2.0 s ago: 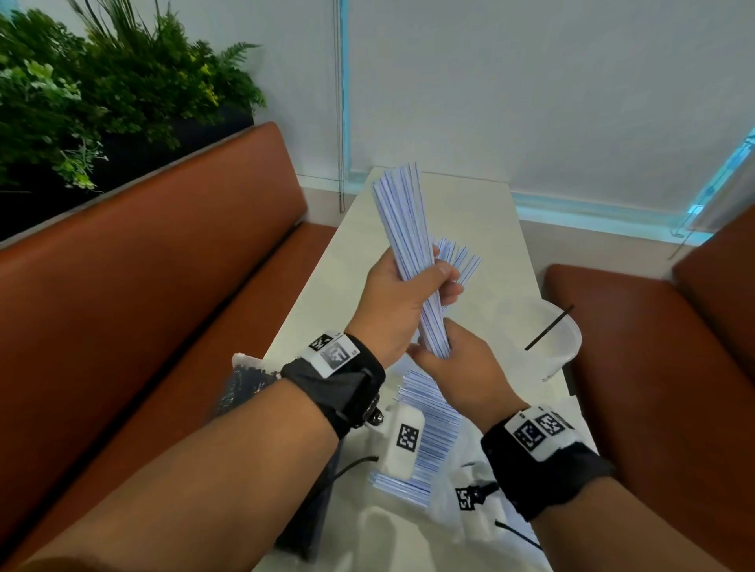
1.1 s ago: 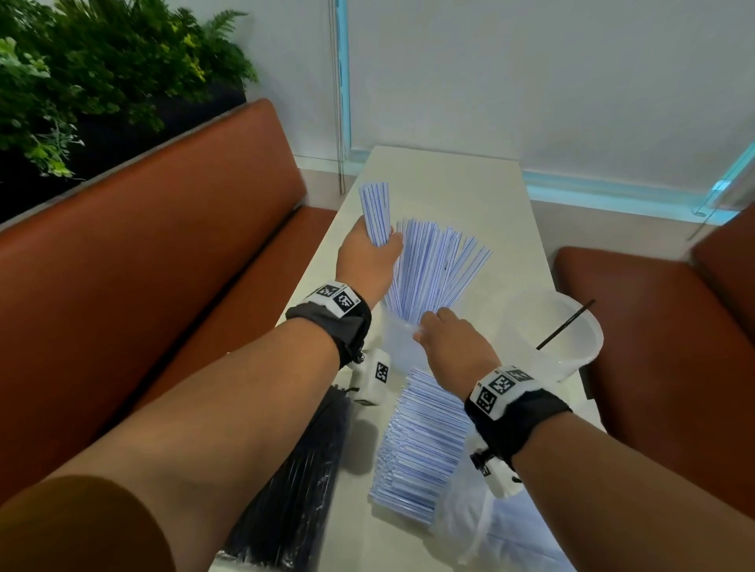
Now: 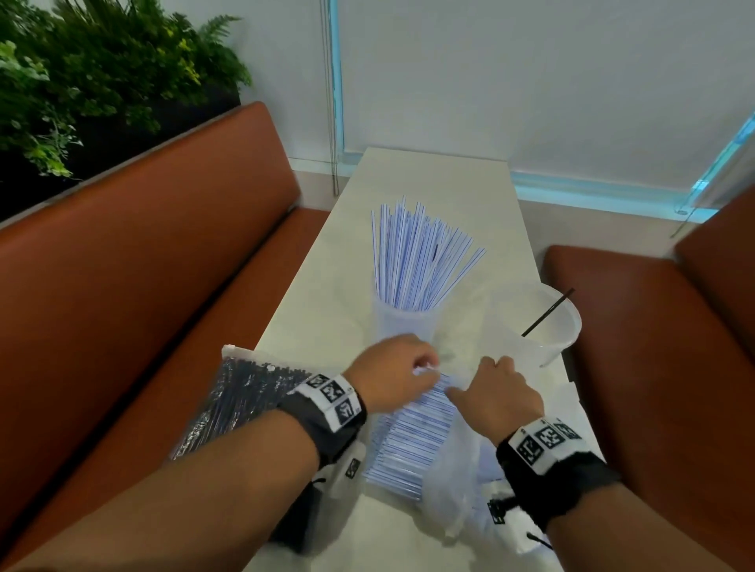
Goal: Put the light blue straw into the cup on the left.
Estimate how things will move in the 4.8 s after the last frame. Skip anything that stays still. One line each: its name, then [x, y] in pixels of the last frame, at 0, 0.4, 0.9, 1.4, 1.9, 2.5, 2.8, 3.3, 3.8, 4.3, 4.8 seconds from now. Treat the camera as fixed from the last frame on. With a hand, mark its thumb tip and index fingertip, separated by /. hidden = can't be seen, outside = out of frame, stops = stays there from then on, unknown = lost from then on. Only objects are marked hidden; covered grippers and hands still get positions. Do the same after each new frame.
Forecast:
bundle of light blue straws: hidden hidden hidden [390, 371] [396, 351] [394, 260] [407, 258] [389, 247] [349, 181] [383, 242] hidden
left hand: [435, 371]/[436, 365] [444, 418]/[441, 389] [444, 417]/[440, 396] [349, 363]/[355, 350] [363, 353]/[366, 343] [425, 258]/[418, 259] [439, 249]/[430, 251] [418, 249]/[407, 245] [354, 157]/[351, 159] [393, 247]/[384, 254] [419, 275]/[391, 240]
right hand: [451, 386]/[481, 378] [469, 390]/[475, 361] [467, 380]/[460, 357] [475, 380]/[474, 365] [469, 313]/[445, 324] [490, 316]/[444, 336] [479, 308]/[429, 323] [396, 331]/[407, 334] [410, 321]/[418, 291] [409, 325]/[415, 320] [416, 326]/[414, 316]

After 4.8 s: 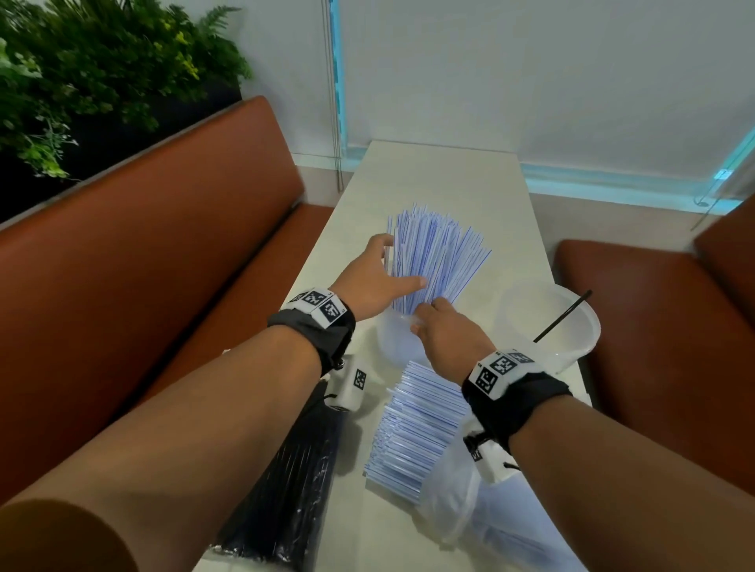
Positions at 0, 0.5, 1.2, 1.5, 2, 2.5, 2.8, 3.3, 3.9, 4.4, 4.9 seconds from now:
bundle of light blue straws: hidden hidden hidden hidden [377, 376] [405, 358] [400, 363] [397, 284] [391, 280] [365, 256] [367, 219]
left hand: [425, 278]/[395, 240] [415, 326]/[401, 338] [450, 431]/[456, 404] [447, 424]/[447, 398] [335, 366]/[343, 359] [371, 358]/[376, 345] [409, 368]/[411, 354] [425, 274]/[416, 269] [421, 282]/[413, 280] [364, 214]/[355, 213] [381, 206]/[371, 218]
right hand: [423, 331]/[420, 321] [454, 390]/[491, 388] [482, 404]/[481, 370] [478, 394]/[480, 373] [478, 387]/[476, 375] [498, 324]/[481, 321] [485, 321]/[454, 340] [481, 327]/[432, 344] [402, 381]/[408, 349] [404, 365]/[418, 338] [420, 321]/[434, 327]

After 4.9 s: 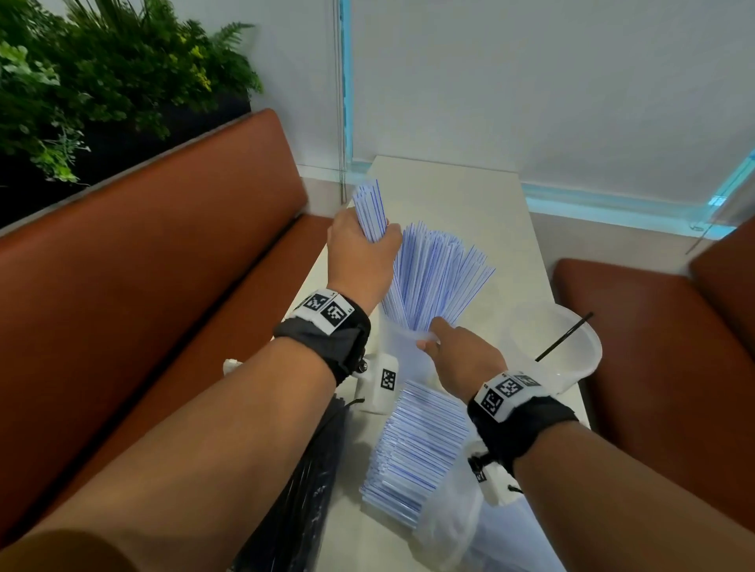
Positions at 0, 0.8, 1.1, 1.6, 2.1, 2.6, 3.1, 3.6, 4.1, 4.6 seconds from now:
left hand: [391, 224]/[381, 235] [485, 290]/[443, 206] [468, 264]/[450, 226] [447, 257]/[428, 207] [483, 315]/[476, 231] [445, 248]/[428, 220] [459, 266]/[443, 214] [458, 307]/[445, 309] [448, 464]/[454, 437] [430, 433]/[437, 418]
right hand: [424, 337]/[438, 344] [418, 342]/[429, 335] [423, 349]/[427, 340] [416, 345]/[428, 343] [418, 353]/[422, 328] [419, 349]/[432, 349] [418, 344]/[432, 345] [456, 407]/[496, 407] [481, 424]/[488, 428] [479, 414]/[477, 387]

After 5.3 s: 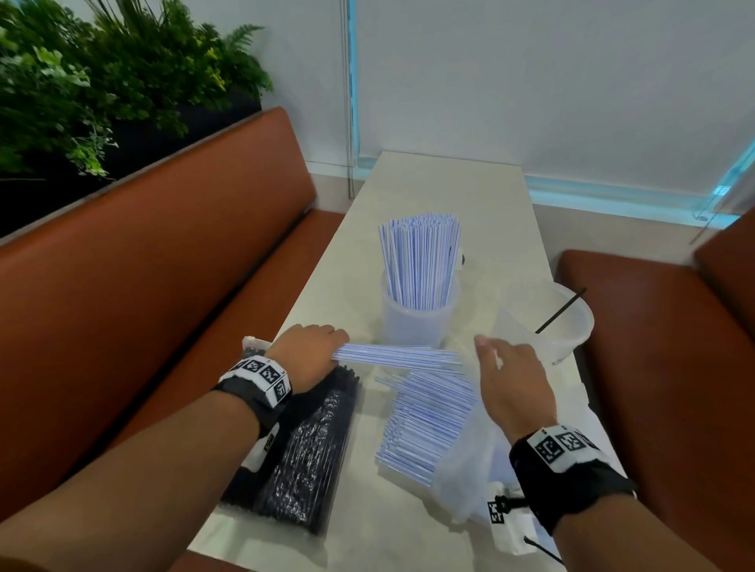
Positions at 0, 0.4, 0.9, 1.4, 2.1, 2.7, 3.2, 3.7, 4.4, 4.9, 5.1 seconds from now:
bundle of light blue straws: [377, 355] [419, 352] [402, 251] [410, 254] [399, 232] [391, 232] hidden hidden hidden hidden hidden
left hand: [335, 355]/[338, 346] [395, 356]/[398, 341] [437, 243]/[428, 239] [442, 252]/[433, 251] [403, 198]/[401, 199] [406, 229]/[397, 240] [418, 263]/[377, 219] [457, 386]/[454, 372] [457, 416]/[456, 402] [460, 415]/[463, 395] [428, 386]/[432, 381]
right hand: [483, 336]/[479, 346] [490, 317]/[463, 335] [517, 304]/[467, 319] [467, 304]/[451, 307] [411, 327]/[435, 312] [417, 316]/[426, 324] [427, 316]/[429, 311] [474, 383]/[493, 378] [487, 375]/[490, 378] [492, 375]/[492, 379] [494, 376]/[495, 386]

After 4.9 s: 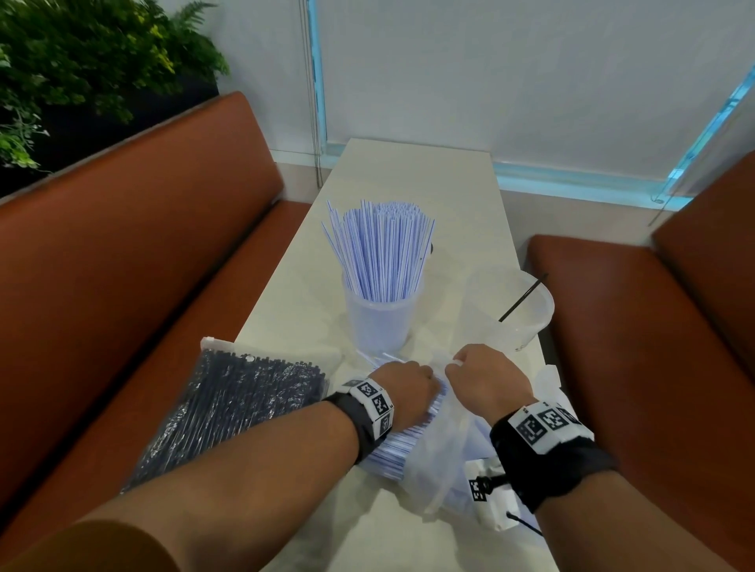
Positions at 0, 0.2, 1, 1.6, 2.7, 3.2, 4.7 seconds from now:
bundle of light blue straws: hidden [410, 380] [375, 336] [399, 348] [368, 258] [325, 192] hidden
left hand: [427, 406]/[430, 385] [394, 379]/[398, 373] [344, 349]/[345, 337] [410, 350]/[409, 333] [386, 240]/[376, 237] [325, 165]/[322, 166] [383, 223]/[372, 198]
right hand: [456, 364]/[457, 369] [459, 365]/[460, 375] [441, 294]/[414, 317] [449, 294]/[423, 324] [384, 335]/[396, 316] [405, 319]/[414, 297] [408, 319]/[422, 317]

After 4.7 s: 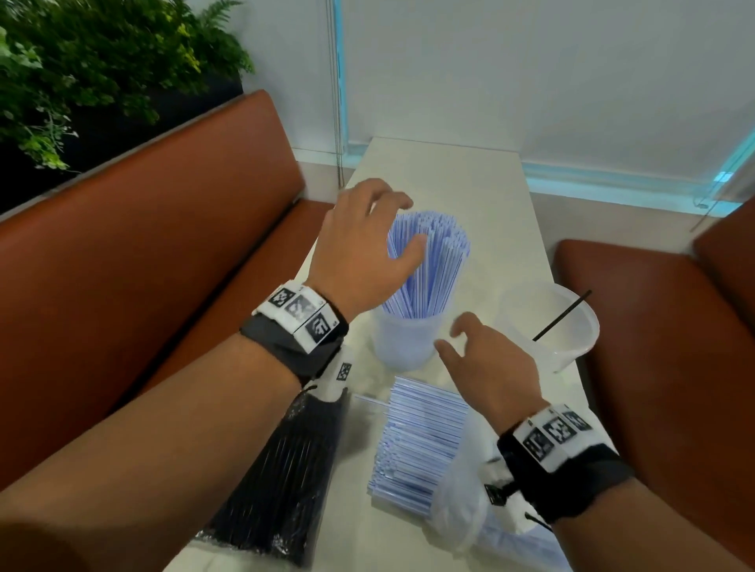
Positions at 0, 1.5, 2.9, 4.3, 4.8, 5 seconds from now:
bundle of light blue straws: hidden [391, 375] [419, 275] [376, 235] hidden hidden
left hand: [419, 238]/[408, 209] [347, 368]/[354, 362] [448, 264]/[439, 260] [391, 218]/[383, 232] [410, 219]/[363, 172] [409, 224]/[378, 187]
right hand: [440, 337]/[455, 335] [477, 381]/[476, 370] [502, 329]/[449, 340] [415, 316]/[424, 331] stops

